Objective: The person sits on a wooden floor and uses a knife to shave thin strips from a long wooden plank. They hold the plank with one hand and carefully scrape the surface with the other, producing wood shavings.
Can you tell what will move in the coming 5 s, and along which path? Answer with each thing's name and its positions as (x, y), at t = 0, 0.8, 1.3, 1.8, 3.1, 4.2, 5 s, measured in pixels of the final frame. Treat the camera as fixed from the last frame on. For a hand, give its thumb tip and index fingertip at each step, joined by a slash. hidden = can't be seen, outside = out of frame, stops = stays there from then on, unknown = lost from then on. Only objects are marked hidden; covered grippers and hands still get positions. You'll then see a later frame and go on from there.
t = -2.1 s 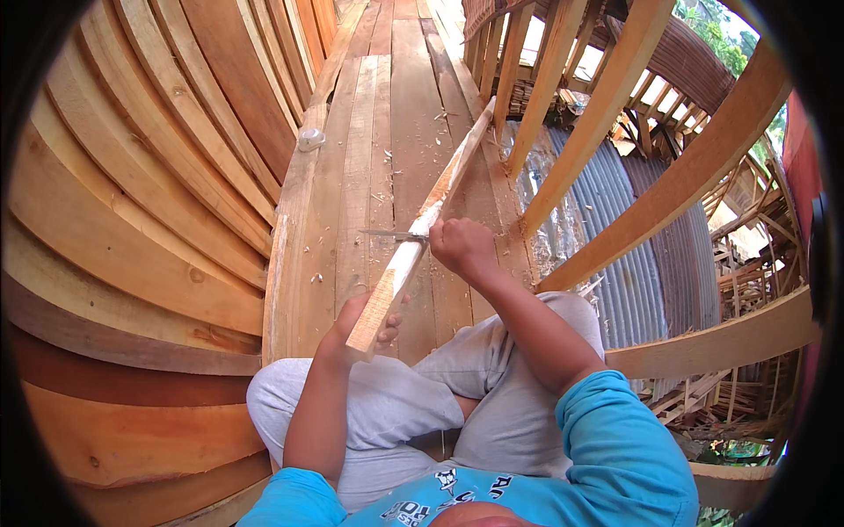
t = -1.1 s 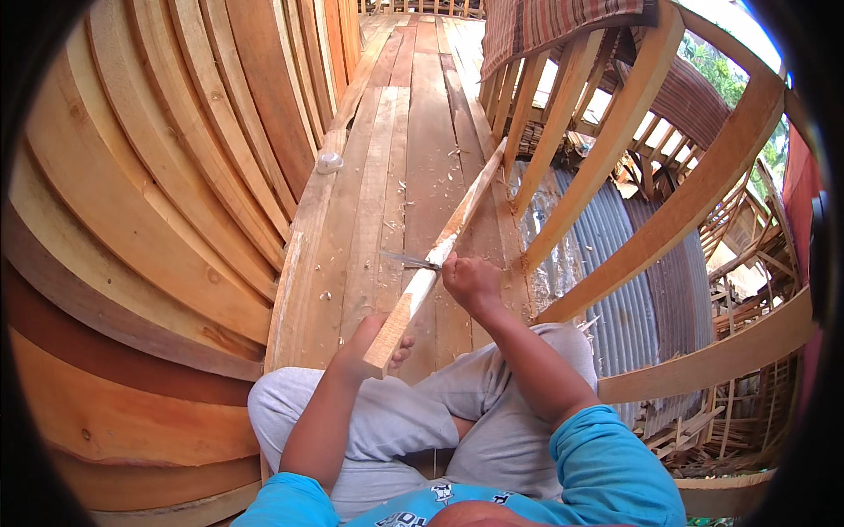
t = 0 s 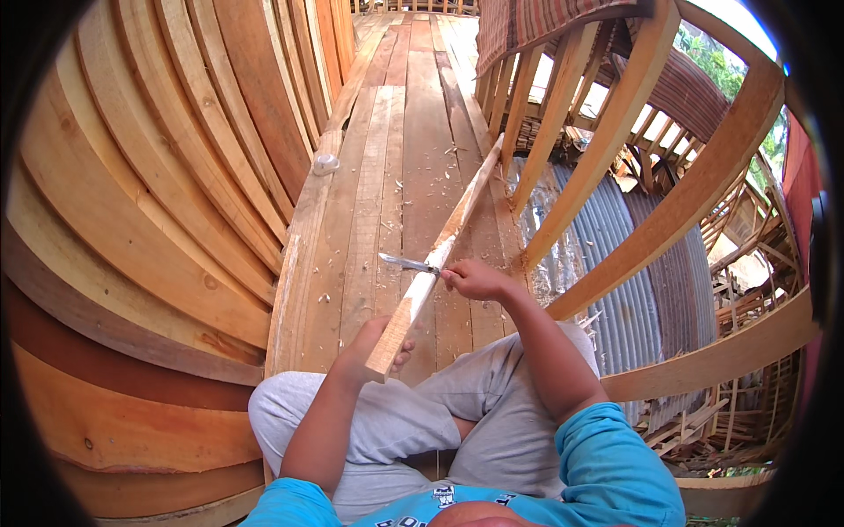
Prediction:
knife: (425, 267) (447, 243) (432, 248) (428, 254) (554, 201) (414, 279) (435, 246)
left hand: (398, 319)/(420, 327) (399, 313)/(423, 324) (402, 314)/(424, 323) (405, 317)/(428, 326) (400, 314)/(421, 326) (389, 306)/(402, 321) (393, 308)/(412, 324)
right hand: (443, 277)/(450, 288) (462, 247)/(463, 253) (449, 256)/(450, 264) (436, 258)/(454, 284) (549, 215)/(561, 223) (440, 266)/(451, 282) (458, 241)/(467, 260)

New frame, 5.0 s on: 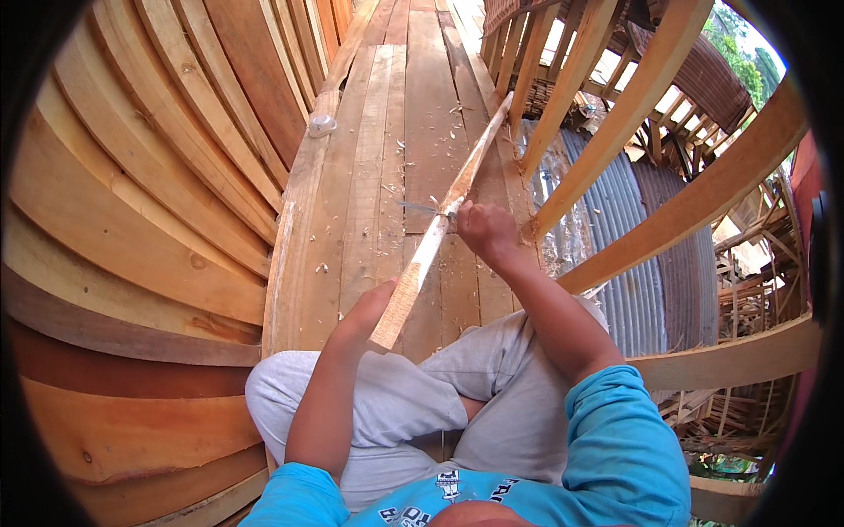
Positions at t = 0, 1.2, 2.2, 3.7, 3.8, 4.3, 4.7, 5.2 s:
knife: (440, 212) (441, 216) (453, 191) (444, 206) (444, 207) (447, 209) (455, 217) (485, 195)
right hand: (466, 207)/(476, 228) (472, 201)/(479, 220) (468, 196)/(476, 203) (456, 207)/(481, 243) (453, 209)/(484, 244) (454, 208)/(481, 241) (452, 225)/(482, 252) (488, 185)/(508, 222)

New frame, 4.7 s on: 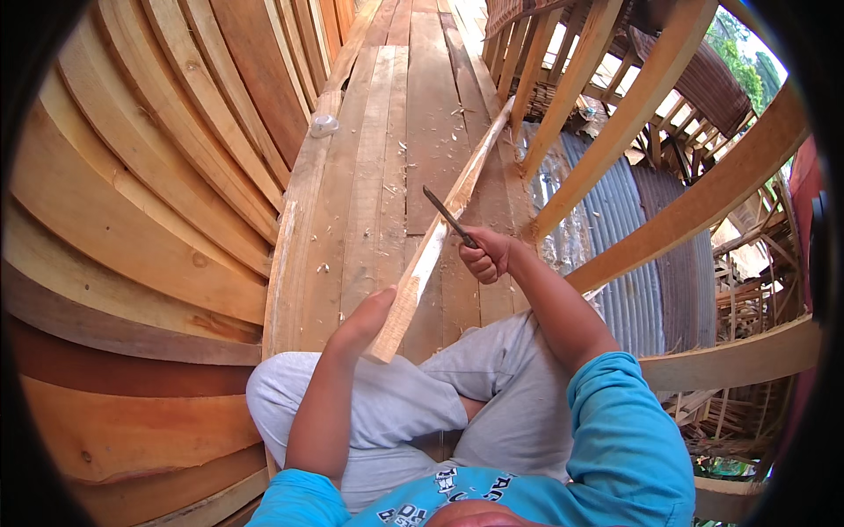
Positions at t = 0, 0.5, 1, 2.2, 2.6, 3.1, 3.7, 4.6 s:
knife: (451, 219) (481, 196) (515, 218) (444, 234) (523, 198) (444, 213) (449, 228) (442, 219)
left hand: (391, 285)/(406, 299) (390, 279)/(406, 295) (383, 270)/(410, 285) (395, 274)/(419, 288) (397, 273)/(421, 287) (386, 271)/(415, 289) (381, 271)/(417, 283) (389, 294)/(421, 303)
right hand: (447, 227)/(478, 253) (483, 186)/(503, 223) (522, 224)/(531, 228) (463, 242)/(463, 235) (518, 210)/(524, 201) (458, 215)/(469, 240) (449, 233)/(458, 239) (460, 217)/(468, 232)

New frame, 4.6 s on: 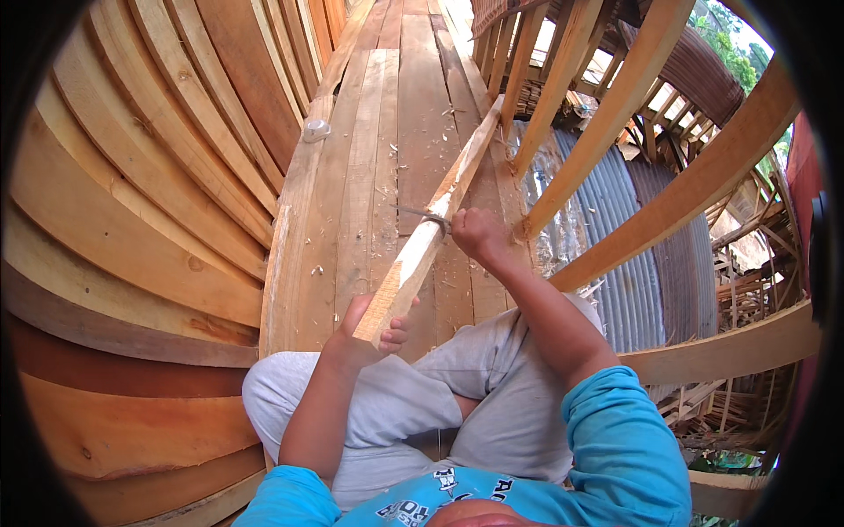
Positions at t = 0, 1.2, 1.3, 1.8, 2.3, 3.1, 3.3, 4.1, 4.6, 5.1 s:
knife: (437, 219) (439, 214) (427, 211) (435, 210) (449, 202) (432, 202) (443, 222) (434, 200) (455, 205) (547, 210)
right hand: (454, 216)/(463, 231) (452, 212)/(462, 231) (452, 211)/(461, 230) (459, 201)/(467, 218) (455, 197)/(463, 212) (441, 203)/(456, 232) (442, 207)/(461, 233) (446, 203)/(453, 226) (457, 185)/(477, 218) (557, 218)/(566, 217)

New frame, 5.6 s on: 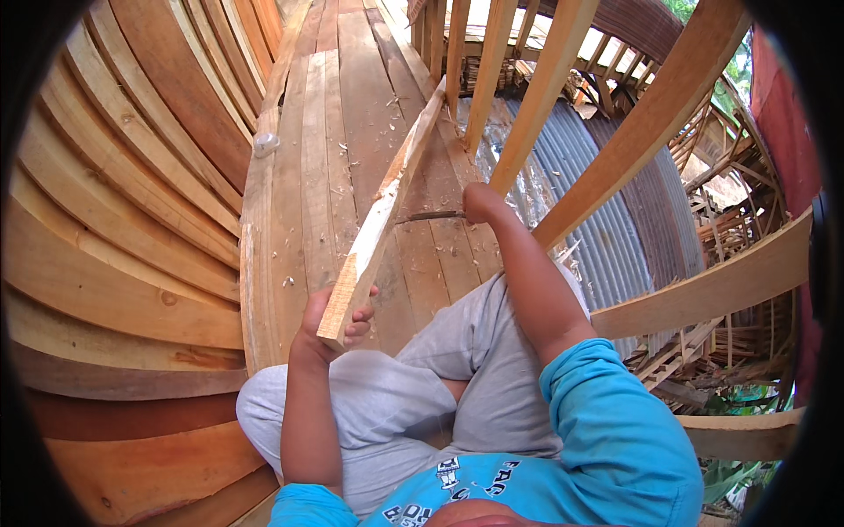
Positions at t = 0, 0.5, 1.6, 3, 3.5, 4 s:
long wooden plank: (388, 198) (385, 197) (385, 193) (380, 183) (377, 190) (385, 175)
knife: (442, 215) (461, 166) (458, 168) (362, 223) (355, 253) (358, 235)
left hand: (343, 285)/(373, 292) (344, 287)/(374, 293) (346, 281)/(374, 289) (329, 253)/(357, 267) (332, 261)/(349, 273) (335, 250)/(359, 263)
right hand: (470, 218)/(471, 211) (467, 188)/(470, 177) (458, 187)/(465, 187) (384, 235)/(387, 230) (376, 233)/(393, 249) (384, 210)/(398, 226)

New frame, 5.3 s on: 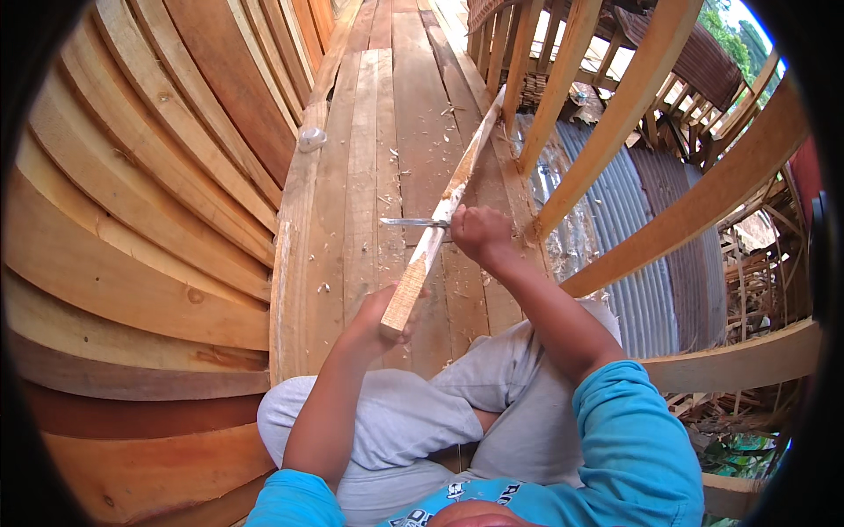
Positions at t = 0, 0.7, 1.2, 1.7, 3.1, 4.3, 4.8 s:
knife: (429, 223) (441, 208) (444, 201) (475, 174) (454, 192) (455, 194) (460, 201)
right hand: (455, 210)/(467, 232) (462, 204)/(473, 226) (469, 199)/(477, 221) (488, 180)/(492, 197) (454, 190)/(469, 221) (464, 198)/(482, 222) (465, 201)/(486, 227)

